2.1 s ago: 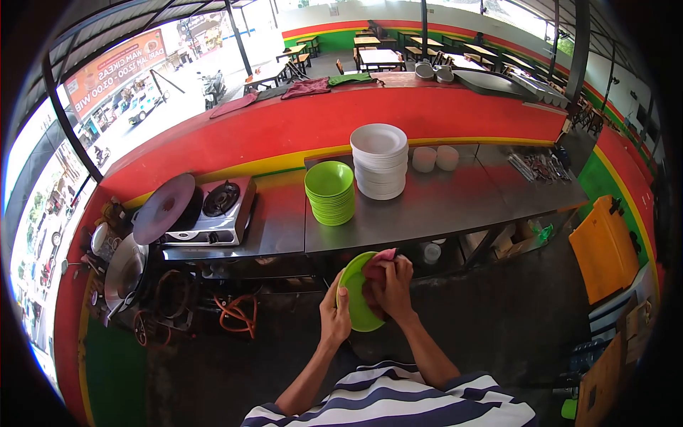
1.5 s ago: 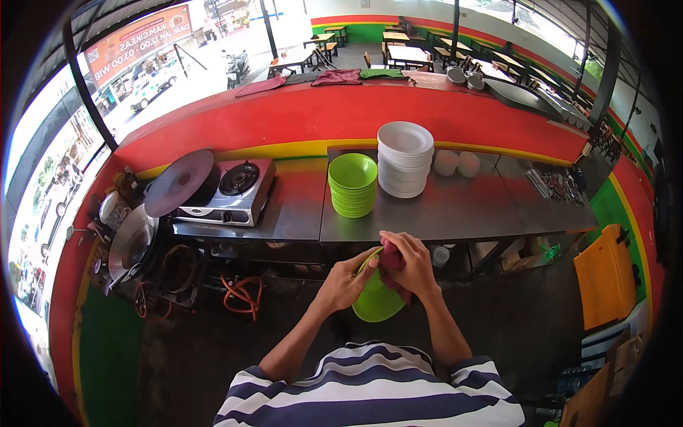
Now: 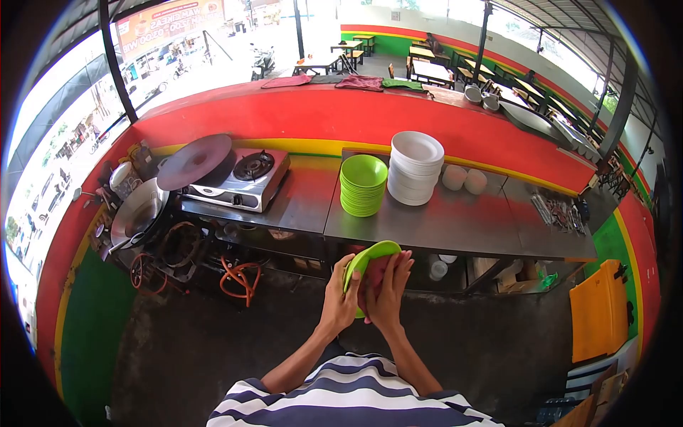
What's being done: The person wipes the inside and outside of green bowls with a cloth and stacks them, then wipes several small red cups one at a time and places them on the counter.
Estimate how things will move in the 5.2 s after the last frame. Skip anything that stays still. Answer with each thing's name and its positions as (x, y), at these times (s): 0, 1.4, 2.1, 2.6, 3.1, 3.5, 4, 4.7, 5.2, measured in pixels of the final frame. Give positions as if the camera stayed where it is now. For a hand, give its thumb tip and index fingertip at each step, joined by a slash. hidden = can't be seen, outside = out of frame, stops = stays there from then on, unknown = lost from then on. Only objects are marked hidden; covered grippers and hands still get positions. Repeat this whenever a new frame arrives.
green bowl: (368, 272) (384, 294) (399, 312) (393, 310) (387, 301) (365, 323) (360, 268) (363, 309) (386, 321)
pink and grey cloth: (376, 278) (439, 285) (419, 327) (414, 305) (416, 315) (386, 304) (372, 297) (382, 335) (413, 351)
left hand: (358, 271)/(351, 255) (356, 269)/(374, 268) (380, 301)/(370, 314) (388, 303)/(373, 314) (363, 282)/(362, 301) (376, 296)/(373, 305) (322, 257)/(342, 272) (353, 303)/(340, 314) (366, 292)/(366, 294)
right hand: (373, 281)/(397, 255) (443, 288)/(445, 267) (430, 293)/(426, 285) (420, 290)/(422, 274) (425, 284)/(418, 280) (378, 299)/(382, 283) (361, 301)/(381, 277) (388, 297)/(370, 288) (426, 315)/(411, 311)

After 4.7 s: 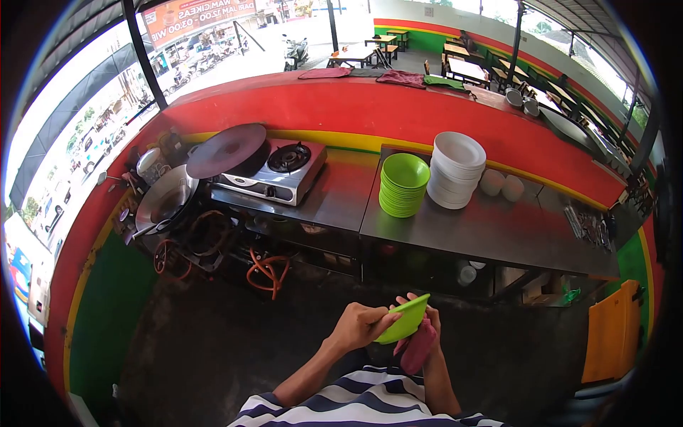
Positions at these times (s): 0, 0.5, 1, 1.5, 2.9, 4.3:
green bowl: (403, 319) (429, 332) (443, 312) (408, 226) (408, 161) (361, 170)
stack of green bowls: (402, 189) (402, 189) (402, 189) (402, 189) (405, 183) (365, 188)
pink and grey cloth: (417, 346) (445, 364) (450, 355) (429, 275) (425, 203) (389, 206)
left hand: (396, 315)/(381, 324) (409, 303)/(407, 304) (418, 302)/(422, 286) (384, 225)/(384, 216) (389, 166)/(383, 161) (340, 166)/(352, 169)
right hand: (428, 307)/(409, 295) (463, 328)/(448, 323) (465, 332)/(467, 315) (436, 244)/(437, 240) (434, 179)/(430, 186) (387, 177)/(377, 188)

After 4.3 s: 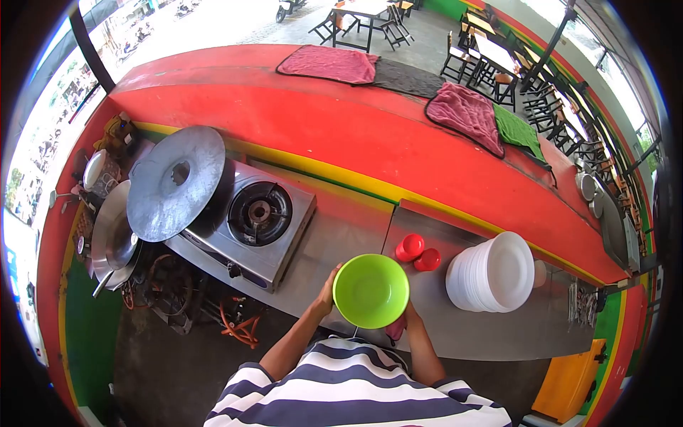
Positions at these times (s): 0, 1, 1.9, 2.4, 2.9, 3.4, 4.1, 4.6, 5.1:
green bowl: (370, 290) (338, 224) (342, 218) stops
stack of green bowls: (370, 295) (340, 233) (339, 225) stops
pink and grey cloth: (397, 327) (366, 268) (387, 298) (423, 329) (453, 338) (449, 333) (431, 336) stops
stack of small red cups: (409, 248) (409, 248) (409, 248) (409, 248) (410, 250) (407, 255) (402, 263) (408, 268) (404, 280)
left hand: (339, 267)/(355, 268) (309, 211)/(325, 209) (316, 261)/(326, 264) (407, 245)/(397, 240) (421, 242)/(410, 239) (417, 251)/(404, 244) (410, 263)/(394, 255) (418, 264)/(408, 248) (415, 280)/(407, 266)
right hand: (403, 282)/(385, 285) (377, 224)/(361, 227) (403, 274)/(394, 276) (443, 318)/(431, 314) (470, 327)/(460, 323) (466, 321)/(453, 318) (447, 322)/(439, 321) stops

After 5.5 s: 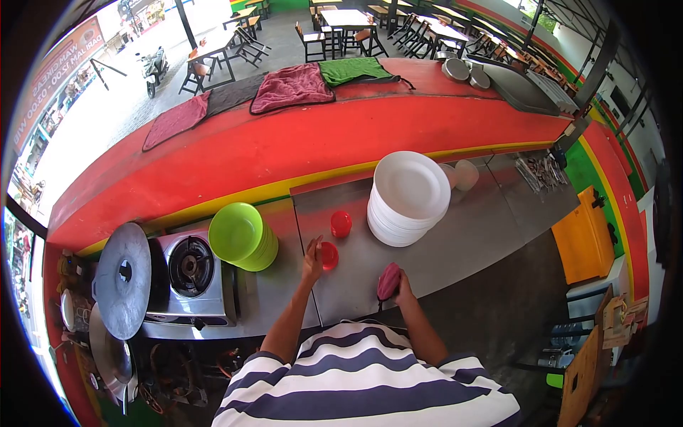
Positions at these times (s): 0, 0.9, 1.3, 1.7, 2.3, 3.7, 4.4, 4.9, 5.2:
pink and grey cloth: (388, 282) (354, 276) (337, 283) (324, 294) (331, 310) (358, 297) (383, 306) (369, 302) (340, 287)
small red cup: (323, 253) (347, 279) (334, 280) (320, 280) (302, 280) (371, 267) stops
small red cup: hidden hidden hidden hidden hidden (324, 253) (323, 252) (313, 252) (315, 281)
left hand: (319, 244)/(319, 235) (338, 261)/(350, 261) (322, 269)/(333, 269) (308, 275)/(315, 276) (278, 269)/(292, 274) (312, 276)/(312, 277) (330, 249)/(324, 239) (304, 243)/(311, 246) (308, 267)/(317, 272)
right hand: (398, 266)/(387, 267) (351, 274)/(355, 263) (328, 280)/(335, 272) (313, 295)/(318, 286) (326, 297)/(330, 295) (370, 280)/(359, 286) (398, 294)/(391, 295) (386, 290)/(378, 290) (342, 290)/(352, 272)

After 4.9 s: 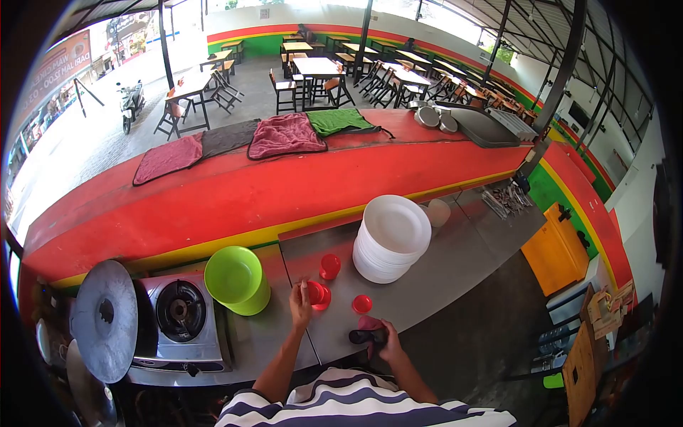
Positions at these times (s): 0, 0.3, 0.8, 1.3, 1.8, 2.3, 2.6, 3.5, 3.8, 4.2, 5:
pink and grey cloth: (368, 333) (347, 319) (313, 332) (309, 348) (306, 343) (321, 349) (288, 345) (303, 346) (325, 331) (372, 323) (448, 296)
small red cup: (313, 291) (323, 315) (312, 320) (300, 325) (286, 331) (290, 340) (288, 342) (283, 348) (305, 344) (355, 325) (439, 306)
left hand: (304, 283)/(309, 286) (316, 303)/(323, 308) (293, 319)/(299, 320) (295, 327)/(299, 327) (289, 325)/(290, 322) (291, 336)/(290, 331) (268, 328)/(278, 320) (268, 333)/(281, 345) (293, 326)/(302, 333) (349, 316)/(358, 320) (427, 300)/(434, 298)
right hand: (383, 320)/(375, 321) (350, 321)/(356, 304) (313, 328)/(314, 317) (305, 341)/(301, 327) (305, 344)/(296, 331) (331, 329)/(309, 327) (305, 353)/(299, 325) (306, 355)/(309, 326) (320, 329)/(323, 309) (372, 312)/(366, 306) (446, 294)/(440, 285)

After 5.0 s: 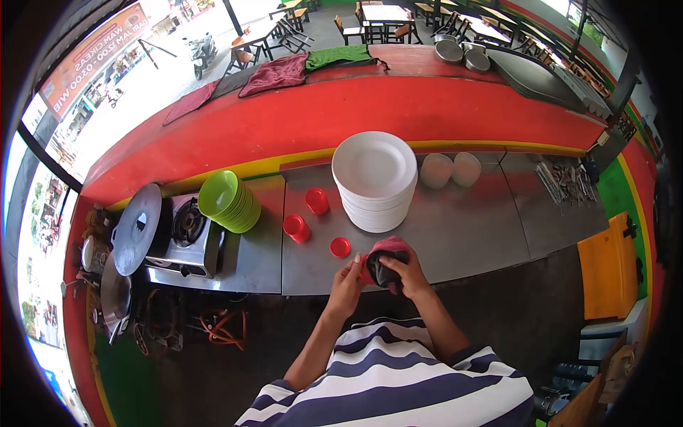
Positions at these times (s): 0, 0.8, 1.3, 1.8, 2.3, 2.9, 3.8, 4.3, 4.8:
pink and grey cloth: (386, 263) (382, 259) (390, 274) (412, 272) (416, 268) (378, 264) (314, 260) (322, 275) (341, 268)
small red cup: (365, 269) (359, 259) (363, 279) (385, 271) (392, 267) (355, 273) (297, 251) (319, 251) (338, 242)
left hand: (356, 257)/(371, 258) (347, 250)/(362, 250) (364, 254)/(373, 269) (373, 257)/(385, 266) (386, 265)/(393, 264) (349, 268)/(357, 269) (293, 255)/(299, 254) (316, 268)/(323, 256) (336, 259)/(343, 246)
right hand: (382, 258)/(383, 245) (378, 254)/(380, 241) (382, 278)/(381, 259) (406, 275)/(408, 256) (409, 275)/(419, 255) (368, 269)/(378, 251) (306, 260)/(317, 246) (316, 268)/(330, 256) (334, 261)/(345, 252)

